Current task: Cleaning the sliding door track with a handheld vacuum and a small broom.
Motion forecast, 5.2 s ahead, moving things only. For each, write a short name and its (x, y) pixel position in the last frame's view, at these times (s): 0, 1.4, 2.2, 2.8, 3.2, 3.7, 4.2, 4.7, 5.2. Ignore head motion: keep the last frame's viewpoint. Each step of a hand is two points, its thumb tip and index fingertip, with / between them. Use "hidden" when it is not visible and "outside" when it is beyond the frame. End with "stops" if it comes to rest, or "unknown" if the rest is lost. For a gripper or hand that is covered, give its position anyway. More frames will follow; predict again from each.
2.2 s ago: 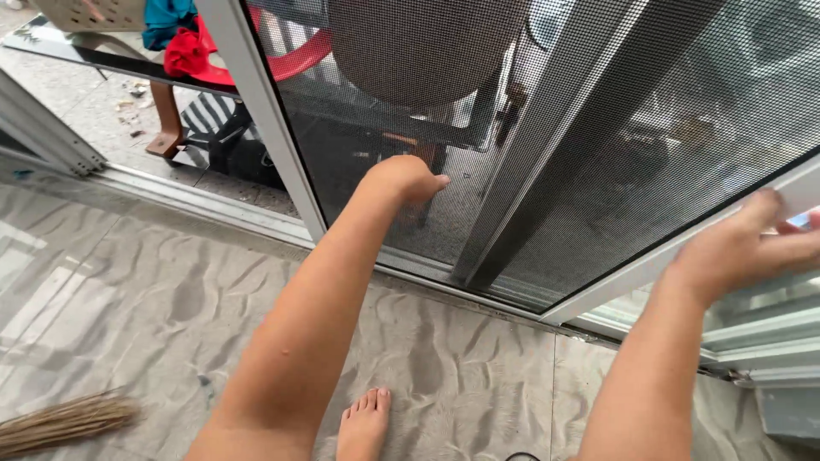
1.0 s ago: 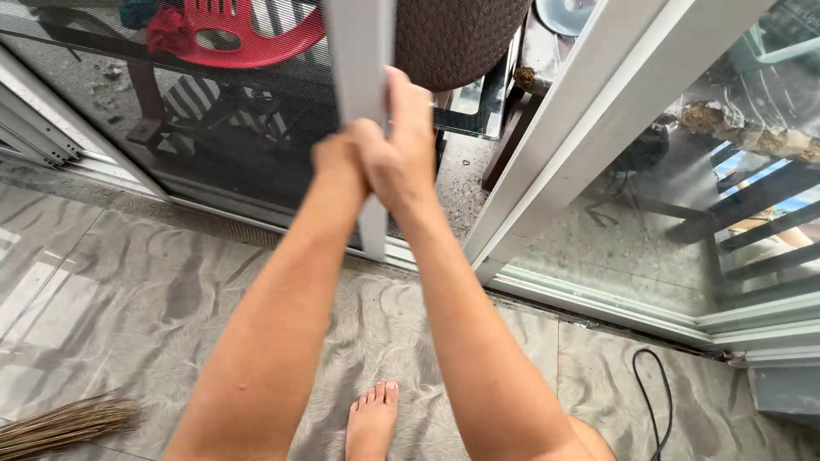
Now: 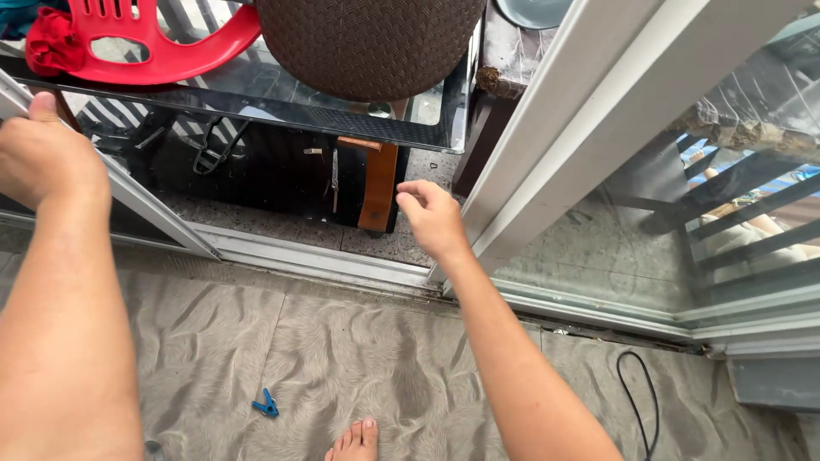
sliding mesh screen door: (77, 205) outside stops
stick broom with black binding: outside outside outside (105, 455) outside (383, 392) outside outside (657, 234)
blue clothespin: (265, 405) (265, 405) (322, 299) (357, 229) (401, 144) stops
left hand: (45, 93)/(53, 136) outside (162, 396)/(168, 389) (256, 382)/(247, 343) (315, 395)/(324, 379) (468, 373)/(472, 351) (616, 411)/(617, 392) (722, 381)/(712, 365) (631, 304)/(615, 311)
right hand: (402, 193)/(401, 185) (248, 368)/(246, 345) (302, 323)/(296, 300) (387, 154)/(387, 128) (381, 310)/(369, 295) outside/(437, 350) (755, 335)/(757, 327) (814, 341)/(811, 348) (688, 345)/(703, 333)

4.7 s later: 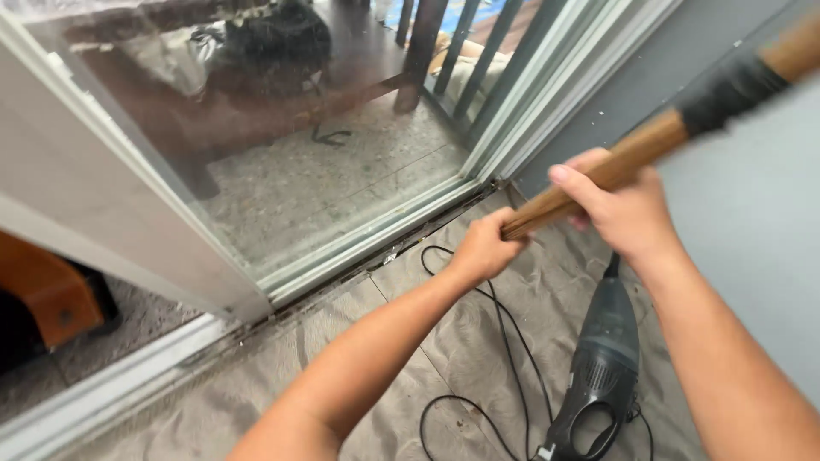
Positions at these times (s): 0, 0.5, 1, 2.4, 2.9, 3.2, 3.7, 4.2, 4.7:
stick broom with black binding: (628, 156) (396, 136) (310, 209) (322, 199) (331, 179) (327, 189) (74, 322) outside (145, 292)
broken blue plastic hook: hidden hidden hidden hidden (477, 195) (469, 195) (349, 234) (123, 308) outside
small pink plastic clip piece: hidden hidden hidden hidden hidden (472, 188) (343, 234) (92, 325) outside
left hand: (532, 238)/(522, 226) (433, 215)/(427, 229) (423, 238)/(422, 244) (427, 226)/(425, 234) (422, 219)/(420, 224) (412, 226)/(407, 231) (316, 335)/(322, 338) (89, 415)/(91, 412) (298, 306)/(294, 302)
right hand: (564, 167)/(567, 172) (511, 209)/(517, 190) (496, 197)/(507, 185) (500, 189)/(497, 196) (485, 188)/(491, 188) (472, 193)/(466, 195) (319, 300)/(326, 307) outside (280, 291)/(244, 271)

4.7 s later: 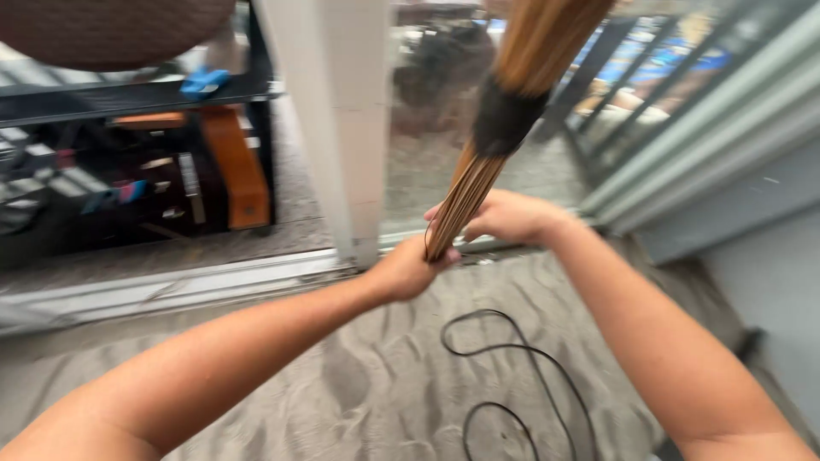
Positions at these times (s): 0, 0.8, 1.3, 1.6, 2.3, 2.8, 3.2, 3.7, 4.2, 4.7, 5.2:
stick broom with black binding: (477, 173) (707, 178) (706, 168) (727, 187) (728, 170) (739, 148) (712, 148) (708, 147) (742, 157) (720, 172) (724, 144)
left hand: (457, 255)/(450, 253) (481, 303)/(478, 277) (461, 318)/(464, 284) (462, 316)/(462, 289) (463, 311)/(457, 303) (461, 311)/(455, 305) (465, 309)/(458, 303) (467, 310)/(461, 306) (466, 306)/(463, 303) (466, 305)/(464, 303) (539, 242)/(514, 221)
right hand: (461, 233)/(433, 214) (643, 191)/(652, 193) (626, 189)/(628, 187) (649, 194)/(653, 190) (681, 170)/(677, 174) (694, 150)/(692, 158) (641, 170)/(642, 175) (652, 159)/(653, 165) (680, 165)/(684, 168) (643, 184)/(647, 188) (641, 169)/(640, 172)

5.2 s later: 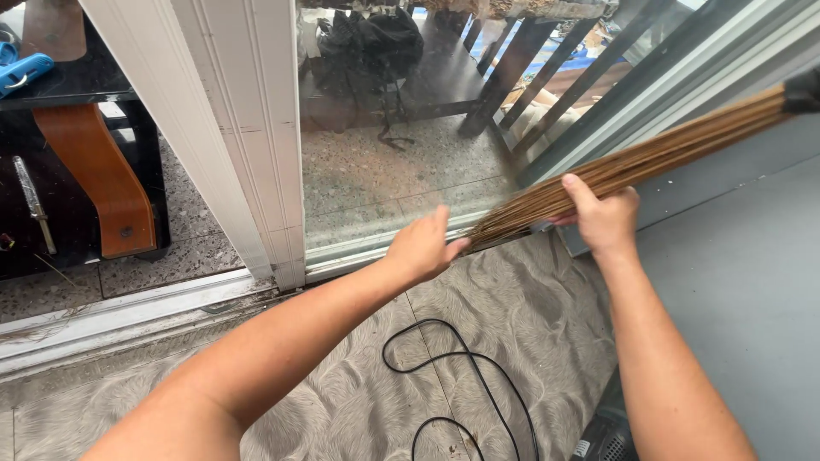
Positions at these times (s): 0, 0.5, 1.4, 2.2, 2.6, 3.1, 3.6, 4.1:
stick broom with black binding: (647, 159) (674, 176) (631, 186) (617, 161) (638, 168) (627, 141) (638, 147) (590, 132)
left hand: (466, 246)/(441, 221) (518, 252)/(514, 236) (448, 226)/(449, 200) (451, 186)/(447, 191) (456, 193)/(446, 201) (455, 194)/(442, 204) (454, 192)/(436, 206) (454, 196)/(437, 209)
right hand: (569, 177)/(568, 180) (545, 210)/(571, 193) (520, 201)/(514, 203) (549, 185)/(547, 197) (543, 181)/(538, 187) (523, 172)/(516, 178) (524, 170)/(514, 179) (522, 175)/(515, 189)

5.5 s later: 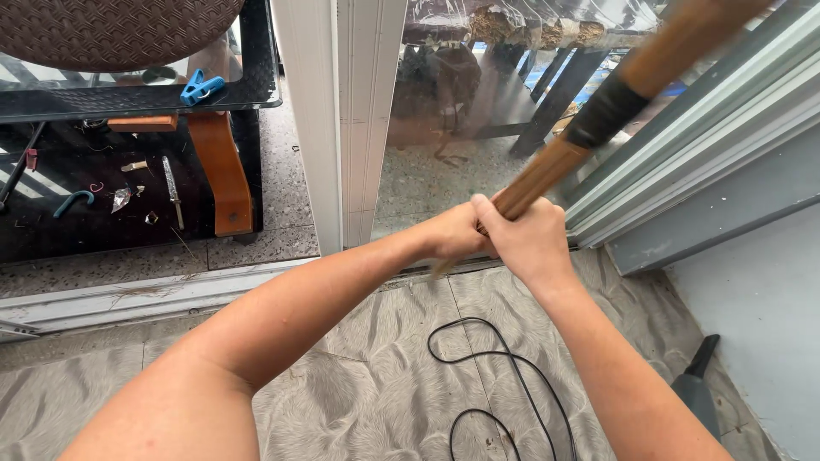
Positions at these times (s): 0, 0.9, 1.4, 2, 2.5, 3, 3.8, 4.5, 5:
stick broom with black binding: (551, 166) (511, 227) (496, 245) (482, 224) (486, 209) (491, 233) (488, 244) (461, 251) (505, 264)
left hand: (503, 248)/(511, 231) (471, 263)/(459, 258) (468, 266)/(460, 263) (446, 253)/(443, 248) (458, 242)/(455, 237) (484, 253)/(477, 252) (436, 277)/(422, 277) (408, 281)/(398, 277) (470, 285)/(458, 285)
right hand: (477, 201)/(489, 210) (519, 196)/(538, 188) (497, 218)/(516, 204) (486, 199)/(506, 186) (486, 170)/(502, 165) (501, 198)/(520, 198) (533, 203)/(537, 207) (505, 209)/(510, 214) (535, 225)/(545, 231)

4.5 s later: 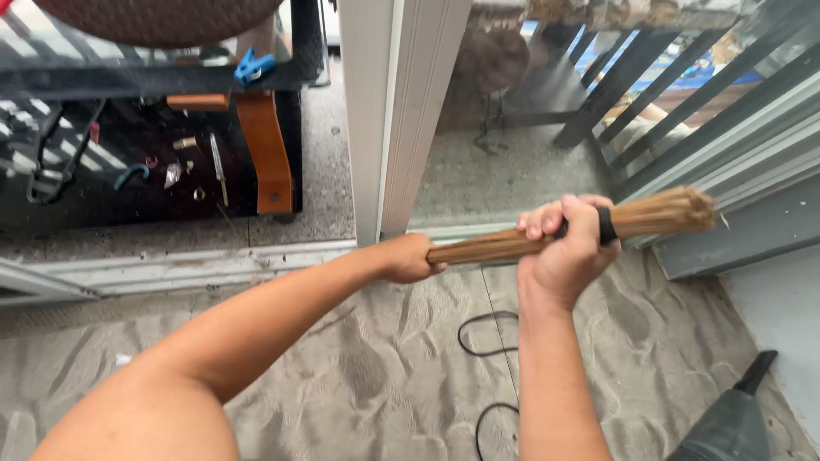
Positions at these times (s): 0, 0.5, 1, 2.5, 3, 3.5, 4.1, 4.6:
stick broom with black binding: (512, 243) (562, 258) (569, 240) (657, 253) (589, 248) (735, 230) (656, 202) (702, 205)
left hand: (451, 272)/(440, 267) (517, 277)/(503, 276) (548, 259)/(541, 255) (574, 265)/(561, 263) (528, 276)/(506, 266) (578, 239)/(557, 188) (519, 218)/(503, 213) (514, 211)/(506, 213)
right hand: (572, 201)/(578, 207) (611, 220)/(622, 227) (610, 202)/(630, 207) outside (657, 206)/(668, 210) outside (720, 143)/(725, 159) outside

